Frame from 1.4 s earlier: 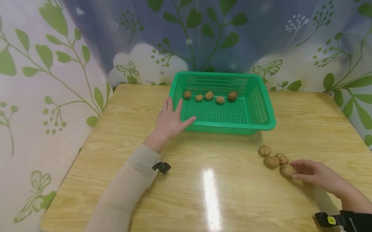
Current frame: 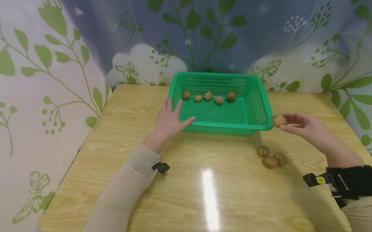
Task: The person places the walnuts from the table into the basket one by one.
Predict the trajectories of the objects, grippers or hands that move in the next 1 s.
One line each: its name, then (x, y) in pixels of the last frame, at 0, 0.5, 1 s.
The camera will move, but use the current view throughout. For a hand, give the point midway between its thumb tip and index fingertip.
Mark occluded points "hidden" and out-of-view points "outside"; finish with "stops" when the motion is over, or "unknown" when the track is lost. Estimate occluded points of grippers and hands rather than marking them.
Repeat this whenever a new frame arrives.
light brown walnut: (280, 121) (258, 95) (240, 80)
right hand: (277, 120) (257, 96) (239, 82)

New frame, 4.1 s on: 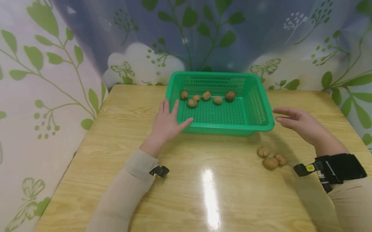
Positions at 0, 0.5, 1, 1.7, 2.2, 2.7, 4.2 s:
light brown walnut: (263, 152) (263, 152) (264, 152) (271, 137) (288, 121) (279, 110) (218, 79)
right hand: (271, 115) (263, 139) (260, 146) (268, 134) (285, 119) (276, 108) (217, 80)

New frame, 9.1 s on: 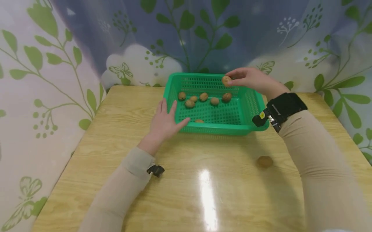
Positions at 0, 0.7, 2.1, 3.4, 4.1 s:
small brown walnut: (227, 81) (206, 100) (207, 105) stops
large brown walnut: (265, 162) (265, 162) (265, 162) (255, 99) (213, 84)
right hand: (225, 83) (204, 99) (266, 148) (253, 99) (212, 86)

